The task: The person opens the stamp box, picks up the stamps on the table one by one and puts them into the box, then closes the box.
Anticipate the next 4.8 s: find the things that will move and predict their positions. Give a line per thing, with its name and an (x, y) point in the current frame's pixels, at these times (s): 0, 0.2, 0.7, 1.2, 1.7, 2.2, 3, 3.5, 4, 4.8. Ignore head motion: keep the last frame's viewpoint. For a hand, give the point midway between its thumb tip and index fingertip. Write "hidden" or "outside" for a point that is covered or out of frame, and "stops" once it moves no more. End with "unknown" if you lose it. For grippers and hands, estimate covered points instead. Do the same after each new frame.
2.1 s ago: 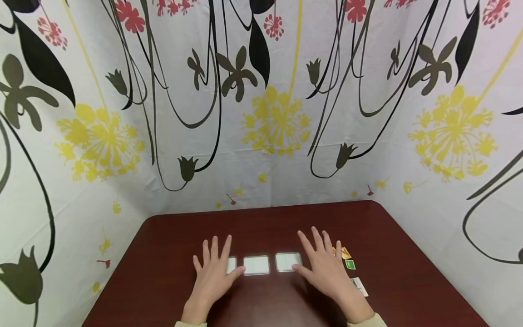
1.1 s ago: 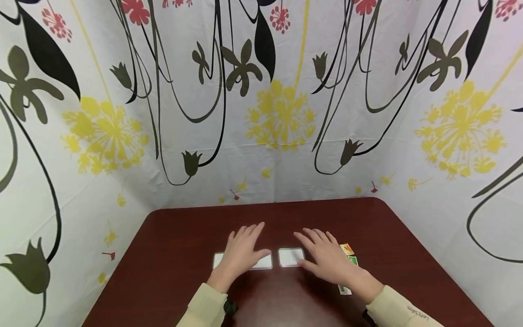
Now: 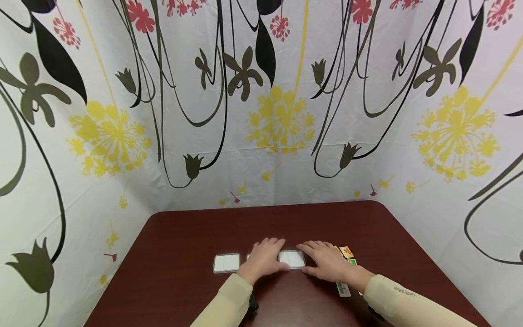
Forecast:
clear plastic box lid: (292, 259) (292, 259) (292, 259) (292, 259) (292, 259) (292, 258) (292, 258) (293, 257) (293, 256) (291, 241)
left hand: (292, 254) (293, 256) (290, 263) (290, 264) (290, 265) (290, 263) (291, 262) (291, 262) (292, 260) (288, 244)
right hand: (304, 258) (303, 258) (302, 261) (302, 262) (302, 262) (301, 262) (302, 261) (302, 260) (303, 259) (301, 245)

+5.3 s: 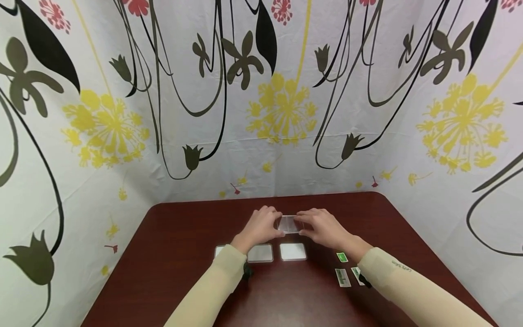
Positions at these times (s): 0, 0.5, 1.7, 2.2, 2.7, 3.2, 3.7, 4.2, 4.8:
left hand: (288, 225) (288, 220) (288, 224) (288, 227) (286, 227) (284, 224) (278, 219) (271, 222) (263, 239)
right hand: (301, 227) (301, 222) (299, 226) (299, 228) (298, 228) (297, 226) (299, 222) (294, 225) (281, 237)

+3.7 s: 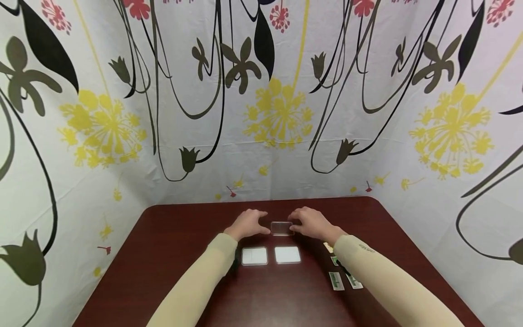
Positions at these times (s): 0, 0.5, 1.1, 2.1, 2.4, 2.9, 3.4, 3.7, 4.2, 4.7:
left hand: (274, 222) (266, 225) (258, 242) (255, 256) (255, 257) stops
right hand: (294, 225) (289, 228) (277, 239) (267, 255) stops

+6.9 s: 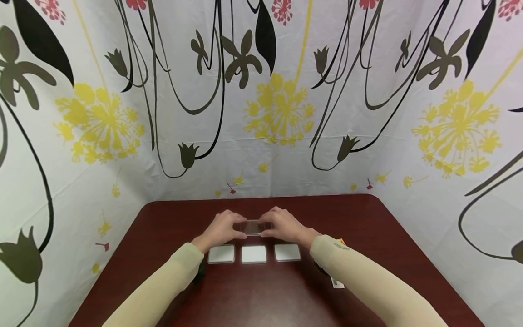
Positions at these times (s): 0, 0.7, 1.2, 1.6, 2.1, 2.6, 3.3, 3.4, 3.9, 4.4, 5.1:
left hand: (251, 229) (253, 226) (253, 226) (254, 228) (254, 227) (248, 225) (238, 232) (236, 235) (228, 243) (226, 252) (225, 255)
right hand: (264, 230) (263, 227) (263, 226) (265, 229) (264, 227) (264, 225) (249, 237) (246, 238) (239, 248) (234, 255) (235, 257)

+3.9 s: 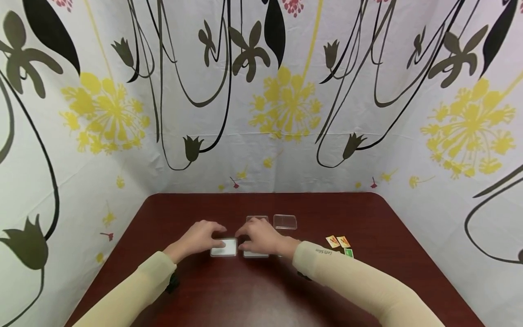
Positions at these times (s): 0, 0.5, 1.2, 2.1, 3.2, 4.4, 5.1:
left hand: (231, 238) (229, 247) (228, 250) (228, 249) (228, 249) (228, 249) (228, 244)

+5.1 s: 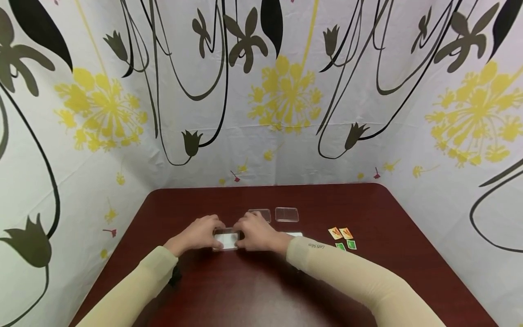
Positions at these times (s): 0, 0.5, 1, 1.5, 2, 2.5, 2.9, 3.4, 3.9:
clear plastic box lid: (226, 237) (227, 225) (230, 213) (230, 213) (231, 218) stops
left hand: (229, 239) (228, 229) (229, 215) (230, 215) (231, 219) (231, 219) (232, 215) (237, 213) (254, 220)
right hand: (239, 239) (239, 229) (240, 217) (240, 216) (241, 222) (241, 221) (242, 216) (253, 213) (275, 213)

